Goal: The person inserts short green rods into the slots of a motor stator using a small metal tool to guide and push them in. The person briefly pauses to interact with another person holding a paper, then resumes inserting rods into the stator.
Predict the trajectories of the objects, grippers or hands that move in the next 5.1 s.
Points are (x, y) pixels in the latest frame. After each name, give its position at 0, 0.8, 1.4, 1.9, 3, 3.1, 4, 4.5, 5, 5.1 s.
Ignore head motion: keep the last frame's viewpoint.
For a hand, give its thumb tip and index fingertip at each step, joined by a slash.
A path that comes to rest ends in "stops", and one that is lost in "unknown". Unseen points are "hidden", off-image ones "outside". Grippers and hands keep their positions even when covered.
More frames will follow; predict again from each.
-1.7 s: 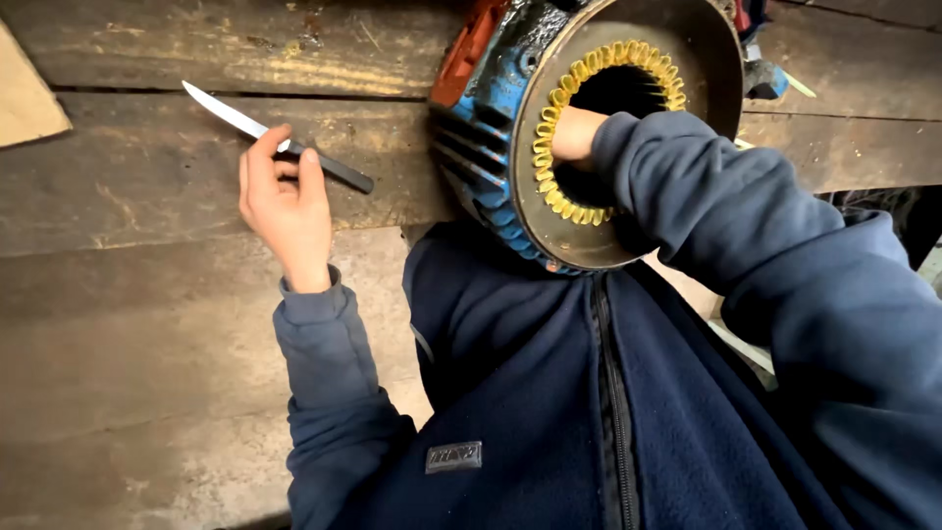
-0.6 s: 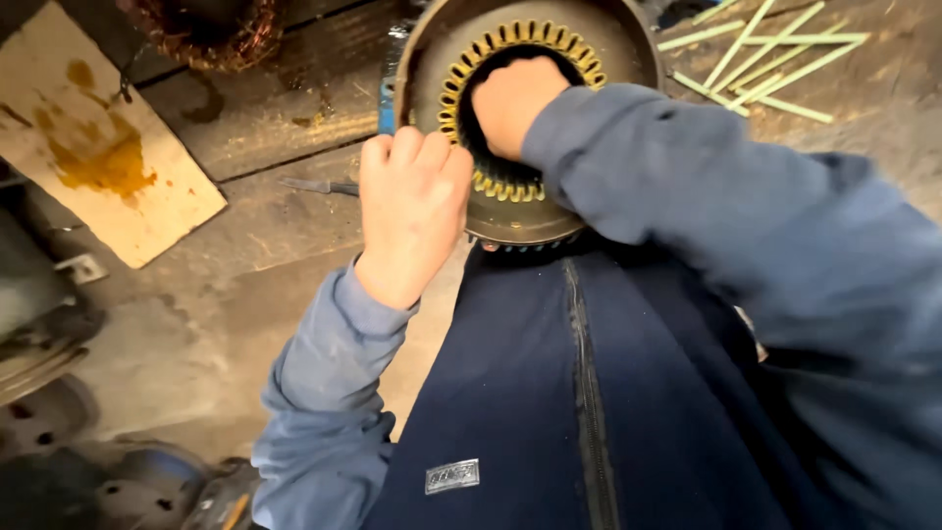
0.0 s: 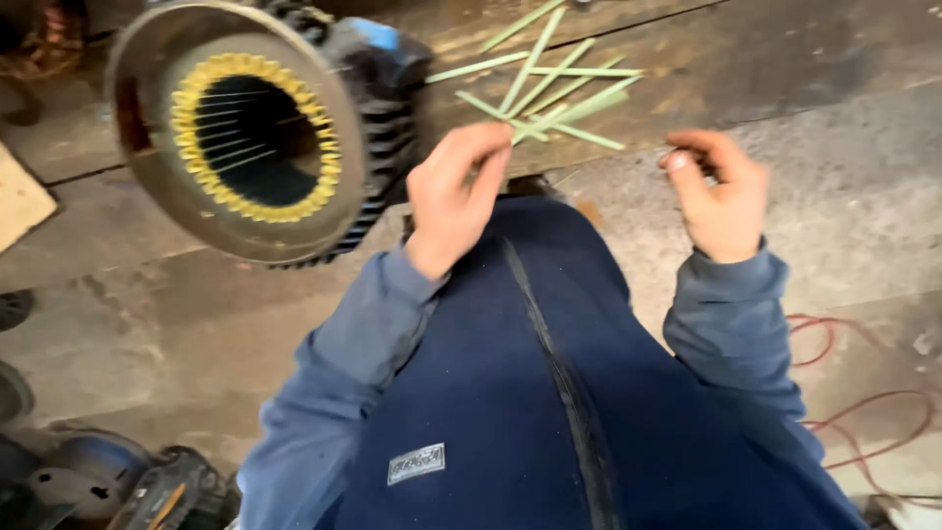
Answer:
small knife with black handle: (150, 197) (150, 197) (166, 173) hidden (269, 162) (266, 159) (263, 160) (266, 150) (239, 167) (234, 172)
left hand: (503, 148)/(502, 135) (133, 279)/(111, 267) (213, 183)/(185, 177) (177, 263)/(130, 264) (241, 209)/(205, 164) (240, 205)/(205, 165) (231, 201)/(209, 163) (218, 204)/(197, 138) (228, 205)/(216, 160) (228, 204)/(189, 140)
right hand: (676, 156)/(673, 140) (419, 191)/(401, 181) (304, 210)/(278, 201) (205, 232)/(187, 204) (298, 175)/(268, 151) (295, 162)/(266, 142) (315, 171)/(263, 142) (316, 165)/(271, 133) (281, 179)/(242, 143) (273, 173)/(237, 137)

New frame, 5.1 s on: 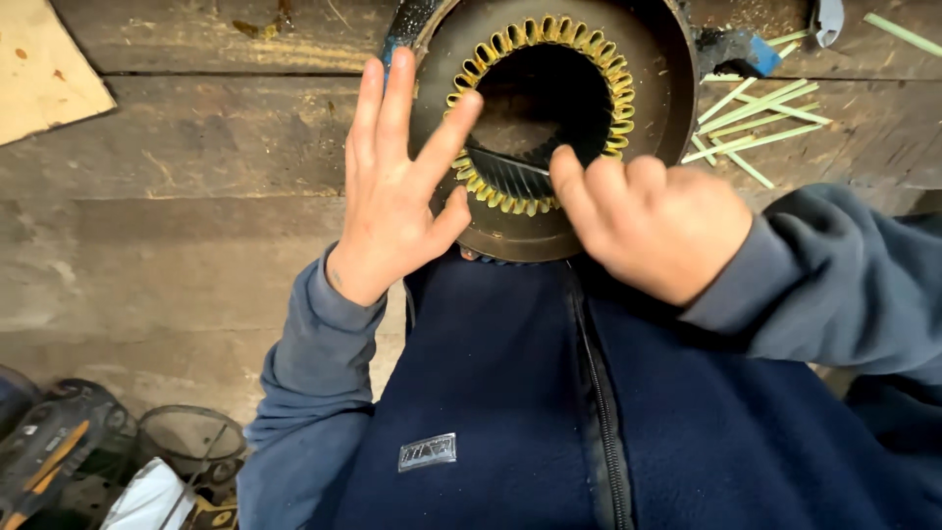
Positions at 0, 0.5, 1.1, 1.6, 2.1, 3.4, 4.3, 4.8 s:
small knife with black handle: (543, 172) (551, 151) (561, 145) (548, 141) (512, 140) hidden hidden (545, 149)
left hand: (458, 188)/(471, 113) (454, 186)/(456, 92) (451, 184)/(459, 101) (452, 182)/(463, 102) (463, 181)/(453, 96) (465, 180)/(468, 102) (370, 166)/(364, 121) (375, 212)/(383, 182)
right hand: (603, 189)/(572, 137) (608, 192)/(579, 132) (612, 168)/(580, 134) (598, 174)/(556, 127) (555, 168)/(533, 131) (518, 127)/(528, 127) (539, 99)/(532, 109) (584, 200)/(577, 137)

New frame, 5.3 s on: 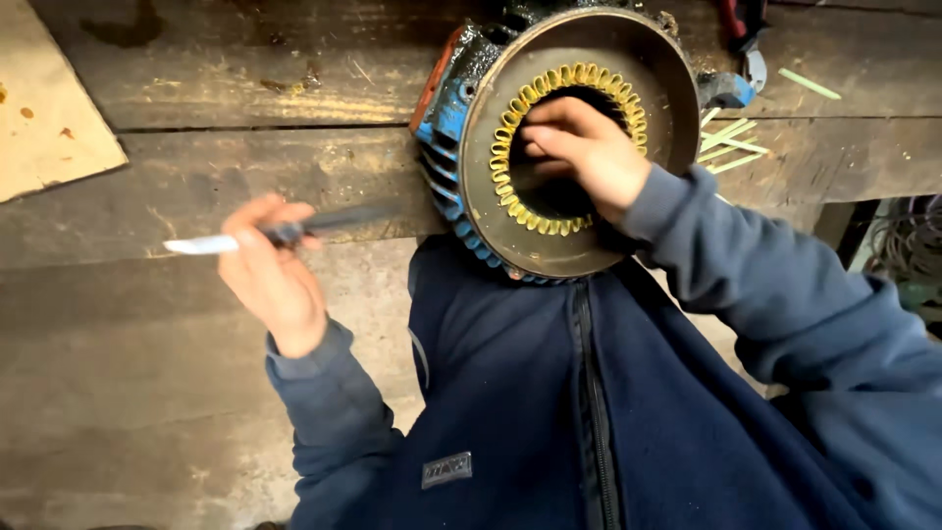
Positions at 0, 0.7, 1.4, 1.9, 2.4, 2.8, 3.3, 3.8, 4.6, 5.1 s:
small knife with black handle: (280, 233) (263, 164) (269, 164) (269, 164) (286, 165) (299, 167) (315, 168) (354, 136) (600, 295) (610, 278)
short green rod: hidden hidden hidden hidden (673, 280) (744, 134) (748, 140) stops
left hand: (241, 233)/(270, 201) (308, 195)/(257, 162) (511, 179)/(509, 178) (525, 165)/(534, 169) (757, 309)/(806, 310) (656, 288)/(687, 252) (335, 191)/(343, 153) (341, 152)/(346, 127) (509, 258)/(522, 233) (515, 225)/(517, 208)
right hand: (540, 131)/(527, 122) (537, 158)/(521, 159) (481, 162)/(484, 160) (477, 164)/(477, 159) (693, 279)/(689, 255) (740, 162)/(761, 147) (754, 191)/(752, 183) (635, 272)/(646, 260) (643, 334)/(623, 300) (634, 325)/(643, 296)

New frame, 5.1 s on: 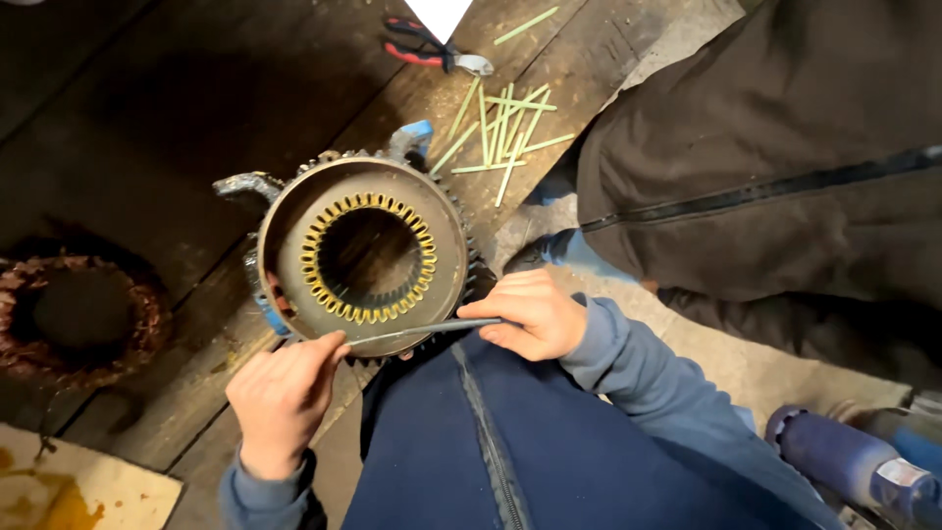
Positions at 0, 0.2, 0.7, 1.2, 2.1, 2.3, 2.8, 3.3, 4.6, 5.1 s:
small knife with black handle: (424, 330) (407, 337) (377, 354) (364, 354) (363, 347) (365, 348) (361, 349) (358, 332) (344, 284) (341, 283)
left hand: (351, 350)/(340, 341) (341, 351)/(330, 342) (324, 363)/(310, 358) (312, 360)/(291, 359) (300, 359)/(289, 352) (299, 368)/(298, 356) (282, 363)/(296, 355) (343, 357)/(342, 348) (412, 370)/(376, 320) (411, 370)/(373, 320)
right hand: (484, 335)/(468, 313) (459, 345)/(457, 322) (403, 364)/(405, 342) (399, 361)/(397, 341) (397, 357)/(394, 334) (394, 360)/(390, 334) (392, 363)/(387, 336) (403, 315)/(365, 307) (377, 275)/(368, 253) (376, 275)/(368, 254)

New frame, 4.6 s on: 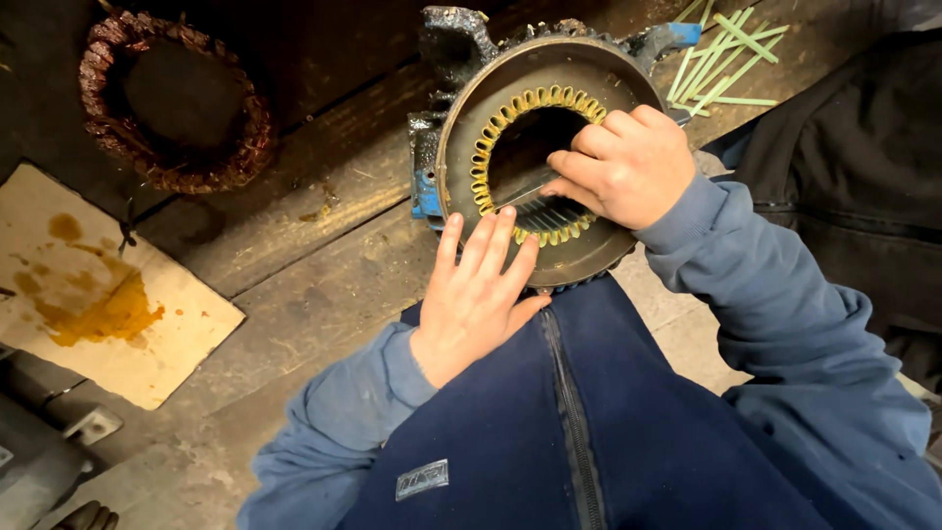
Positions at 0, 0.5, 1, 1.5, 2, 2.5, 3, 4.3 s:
small knife with black handle: (536, 190) (535, 188) (531, 188) (524, 184) (614, 136) (599, 153) (610, 135) (551, 217)
left hand: (545, 301)/(531, 237) (543, 301)/(530, 236) (546, 306)/(540, 237) (543, 304)/(543, 237) (542, 301)/(547, 241) (548, 298)/(552, 245) stops
right hand: (553, 188)/(556, 160) (553, 187)/(558, 161) (546, 186)/(563, 166) (533, 181)/(557, 170) (535, 180)/(547, 177) (529, 188)/(542, 181) (527, 181)/(530, 170) (591, 231)/(566, 205)

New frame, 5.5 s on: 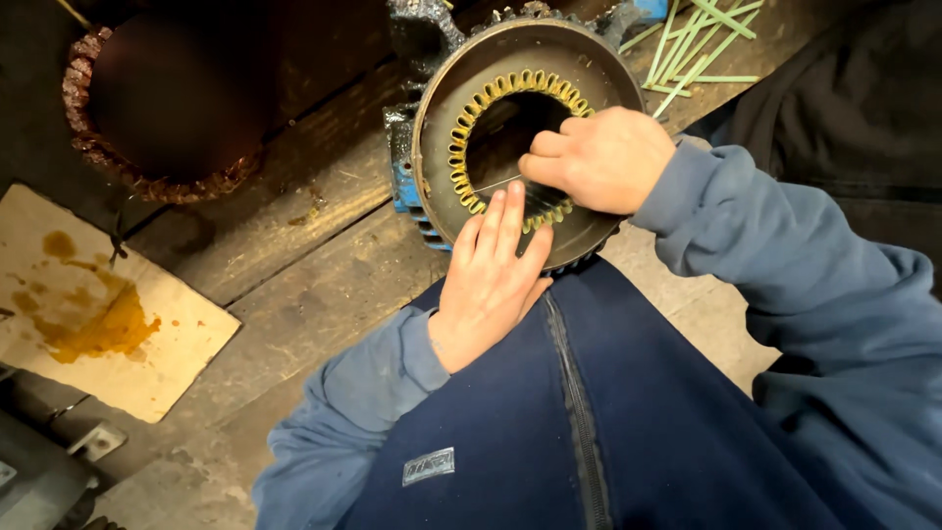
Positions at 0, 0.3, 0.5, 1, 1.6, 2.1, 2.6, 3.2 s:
small knife with black handle: (512, 180) (510, 183) (512, 180) (487, 184) (572, 131) (573, 121) (509, 195) (658, 265)
left hand: (542, 284)/(546, 225) (541, 284)/(546, 221) (542, 284)/(547, 220) (541, 285)/(550, 222) (541, 283)/(551, 234) (537, 279)/(545, 241) (536, 281)/(545, 250) (523, 246)/(529, 233)
right hand: (553, 176)/(536, 168) (557, 186)/(534, 169) (552, 185)/(528, 170) (517, 193)/(518, 184) (501, 174)/(505, 170) (506, 171)/(508, 165) (562, 195)/(512, 174) (619, 266)/(634, 229)

